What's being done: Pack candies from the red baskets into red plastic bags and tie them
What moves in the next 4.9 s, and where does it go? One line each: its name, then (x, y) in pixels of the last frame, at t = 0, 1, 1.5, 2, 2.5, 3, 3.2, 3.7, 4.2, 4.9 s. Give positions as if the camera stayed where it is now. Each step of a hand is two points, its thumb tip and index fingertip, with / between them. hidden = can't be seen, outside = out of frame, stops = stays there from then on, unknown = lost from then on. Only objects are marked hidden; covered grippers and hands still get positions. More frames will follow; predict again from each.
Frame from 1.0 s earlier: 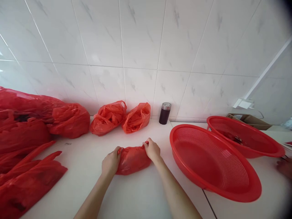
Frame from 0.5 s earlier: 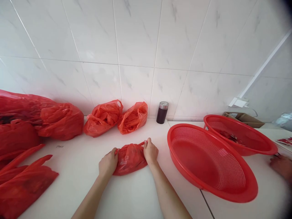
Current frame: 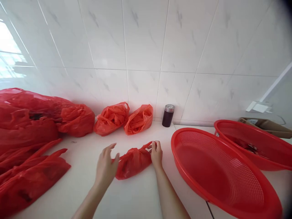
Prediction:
tied red candy bag: (134, 162) (55, 188) (59, 187) (57, 190) (50, 190) (9, 193) hidden outside outside hidden
left hand: (120, 153)/(117, 146) (59, 171)/(62, 168) (61, 174)/(57, 164) (63, 173)/(58, 177) (55, 177)/(51, 175) (3, 172)/(16, 178) outside unknown
right hand: (154, 142)/(152, 145) (151, 145)/(153, 143) (149, 143)/(151, 141) (141, 182)/(152, 160) (118, 186)/(121, 168) (115, 187)/(119, 174) (89, 204)/(90, 194) outside outside outside

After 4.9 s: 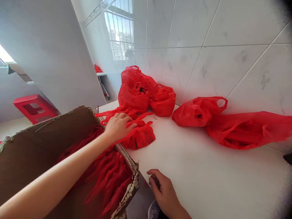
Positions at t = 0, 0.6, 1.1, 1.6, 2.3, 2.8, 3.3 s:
tied red candy bag: (138, 136) (81, 154) hidden hidden hidden hidden hidden
tied red candy bag: hidden (130, 129) (130, 129) (130, 129) (104, 130) hidden hidden
left hand: (133, 124)/(130, 122) (86, 138)/(90, 140) unknown
right hand: (150, 179)/(147, 176) (151, 180)/(147, 178) (151, 180)/(147, 180) (151, 180)/(147, 180) (152, 180)/(147, 180) (151, 183)/(147, 182) (151, 182)/(147, 182)

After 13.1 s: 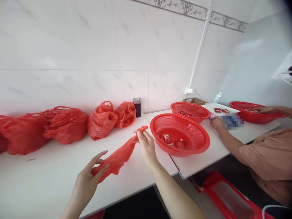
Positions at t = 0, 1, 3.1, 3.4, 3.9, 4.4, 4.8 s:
thin red plastic bag: (118, 158) (128, 144) hidden (139, 147) (142, 150) (139, 150) (138, 149)
left hand: (109, 163)/(108, 156) (112, 143)/(112, 146) unknown
right hand: (140, 130)/(134, 132) (120, 150)/(116, 152) (153, 132)/(151, 127) (157, 124)/(155, 123) (153, 125)/(153, 125) (155, 127)/(157, 126) (153, 131)/(155, 128)

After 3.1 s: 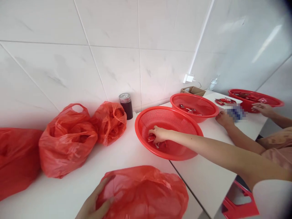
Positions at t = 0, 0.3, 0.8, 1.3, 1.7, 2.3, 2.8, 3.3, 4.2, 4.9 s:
thin red plastic bag: hidden (142, 194) (146, 199) (143, 202) (141, 202) (130, 203) (114, 198) (99, 207) outside outside
right hand: (154, 145)/(149, 136) (158, 133)/(155, 131) (153, 136)/(153, 134) (157, 137)/(159, 136) (155, 144)/(157, 140) (115, 200)/(120, 196) (122, 195)/(121, 170) unknown

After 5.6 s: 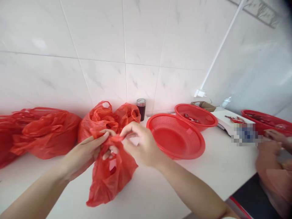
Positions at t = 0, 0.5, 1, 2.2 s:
thin red plastic bag: (111, 173) (117, 164) (116, 168) (118, 168)
left hand: (110, 135)/(113, 144) (107, 147)/(115, 141) (92, 163)/(98, 166) (91, 174)/(95, 179)
right hand: (123, 145)/(120, 145) (116, 142)/(110, 139) (137, 140)/(134, 145) (136, 141)/(134, 143)

